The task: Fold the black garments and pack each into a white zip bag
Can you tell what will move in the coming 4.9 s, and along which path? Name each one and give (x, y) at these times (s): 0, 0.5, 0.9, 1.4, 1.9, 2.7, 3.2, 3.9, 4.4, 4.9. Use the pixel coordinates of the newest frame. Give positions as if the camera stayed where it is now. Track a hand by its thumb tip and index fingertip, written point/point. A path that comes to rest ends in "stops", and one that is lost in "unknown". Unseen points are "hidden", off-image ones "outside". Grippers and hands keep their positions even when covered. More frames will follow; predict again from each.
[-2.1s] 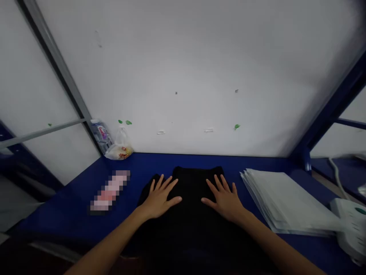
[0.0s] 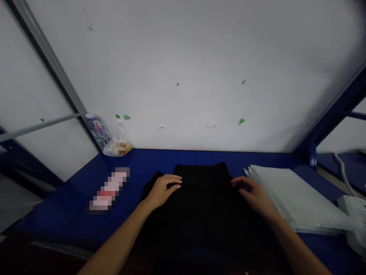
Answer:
black garment: (205, 214) (204, 214) (204, 215) (202, 218) (198, 219) (197, 215) (193, 216) (205, 210) stops
left hand: (180, 185)/(184, 182) (182, 186)/(185, 185) (180, 183)/(183, 182) (171, 196)/(175, 193) (145, 226)/(149, 227) (151, 186)/(149, 183) (144, 194)/(140, 201) (198, 211)/(203, 210) (184, 198)/(173, 182) (214, 204)/(229, 194)
right hand: (239, 188)/(232, 183) (236, 180)/(234, 174) (235, 178)/(235, 172) (243, 193)/(240, 188) (278, 253)/(270, 243) (242, 192)/(241, 190) (212, 209)/(206, 201) (210, 213)/(197, 200) (211, 213)/(200, 205) (231, 194)/(224, 189)

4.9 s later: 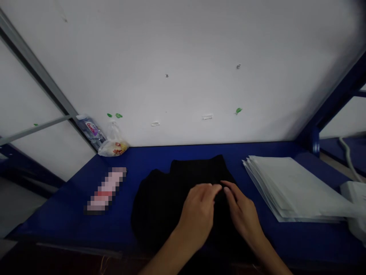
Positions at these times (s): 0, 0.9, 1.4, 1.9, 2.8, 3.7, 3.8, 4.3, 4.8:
black garment: (200, 204) (199, 200) (199, 198) (199, 198) (199, 198) (199, 198) (199, 198) (199, 195) (209, 189)
white zip bag: (288, 187) (288, 187) (288, 187) (289, 186) (199, 165) (195, 158) (195, 160) (189, 152) (197, 153)
left hand: (207, 199)/(222, 189) (225, 204)/(222, 179) (224, 205)/(222, 179) (223, 205)/(221, 179) (196, 179)/(204, 176) (183, 170)/(191, 165) (183, 170)/(191, 165) (176, 167)/(186, 155) (184, 170)/(192, 159)
right hand: (226, 188)/(220, 183) (229, 189)/(226, 180) (255, 183)/(262, 177) (257, 182)/(265, 178) (213, 186)/(203, 172) (208, 184)/(215, 175) (207, 182)/(217, 174) (208, 182)/(211, 177) (216, 187)/(218, 181)

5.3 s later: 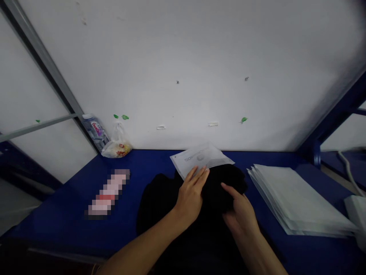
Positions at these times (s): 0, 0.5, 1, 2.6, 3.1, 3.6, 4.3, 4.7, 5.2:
black garment: (222, 190) (220, 186) (215, 184) hidden (210, 186) (209, 185) (205, 186) stops
white zip bag: (201, 160) (204, 164) (200, 167) (211, 176) (211, 177) (210, 179) (205, 183) stops
left hand: (194, 187)/(211, 170) (197, 191)/(214, 172) (203, 185)/(209, 171) (204, 194)/(206, 192) (195, 186)/(198, 187) (195, 191)/(200, 193) (181, 196)/(186, 199) (181, 198)/(185, 203) (180, 199)/(184, 204)
right hand: (222, 182)/(225, 175) (217, 180)/(213, 174) (215, 173)/(213, 170) unknown

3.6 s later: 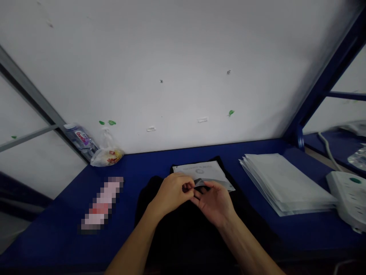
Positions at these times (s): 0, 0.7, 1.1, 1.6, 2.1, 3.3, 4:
black garment: (203, 181) (199, 182) (198, 182) (198, 183) (197, 186) (198, 186) (231, 130)
white zip bag: (203, 176) (199, 179) (199, 179) (199, 180) (197, 183) (198, 185) (231, 129)
left hand: (190, 189)/(195, 190) (177, 196)/(182, 198) (178, 198)/(182, 202) (177, 199)/(181, 203) (174, 200)/(175, 207) (195, 187)/(185, 170) (178, 172)/(178, 165)
right hand: (203, 183)/(203, 179) (196, 192)/(191, 178) (190, 191)/(183, 176) (189, 206)/(181, 197) (221, 201)/(216, 204) (201, 205)/(193, 185) (248, 125)/(251, 123)

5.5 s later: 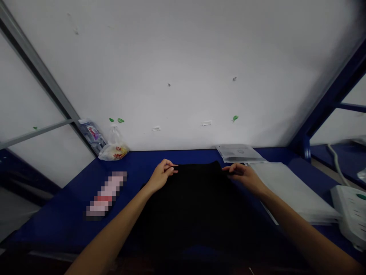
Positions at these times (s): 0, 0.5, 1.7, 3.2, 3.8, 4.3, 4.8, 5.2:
black garment: (197, 210) (199, 214) (196, 216) (193, 214) (200, 209) (198, 206) (197, 205) (196, 202)
left hand: (172, 168)/(174, 168) (171, 189)/(176, 190) (149, 197)/(148, 203) (159, 192)/(158, 197) (183, 203)/(174, 189) (184, 199)/(185, 180) (210, 201)/(212, 186) (216, 205)/(212, 181)
right hand: (230, 175)/(232, 173) (240, 189)/(230, 190) (265, 237)/(259, 229) (184, 213)/(183, 187) (210, 211)/(196, 195) (215, 200)/(211, 189) (215, 194)/(215, 180) (246, 186)/(248, 177)

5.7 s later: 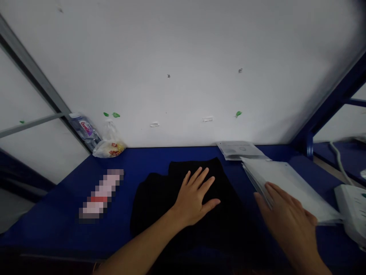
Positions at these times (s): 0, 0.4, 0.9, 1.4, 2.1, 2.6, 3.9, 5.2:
black garment: (197, 202) (197, 202) (197, 202) (197, 201) (195, 200) (199, 199) (200, 191) hidden
white zip bag: (286, 189) (206, 173) (186, 166) (180, 163) (178, 162) (177, 162) (177, 163) (199, 180)
left hand: (220, 202)/(216, 178) (203, 189)/(202, 179) (174, 180)/(182, 173) (172, 178)/(179, 167) (169, 177)/(177, 166) (170, 178)/(176, 167) (174, 185)/(184, 162) (195, 211)/(212, 194)
right hand: (256, 193)/(261, 182) (221, 197)/(207, 183) (214, 183)/(218, 180) (203, 186)/(209, 184) (199, 189)/(201, 178) (207, 179)/(219, 172) (208, 185)/(215, 170) unknown

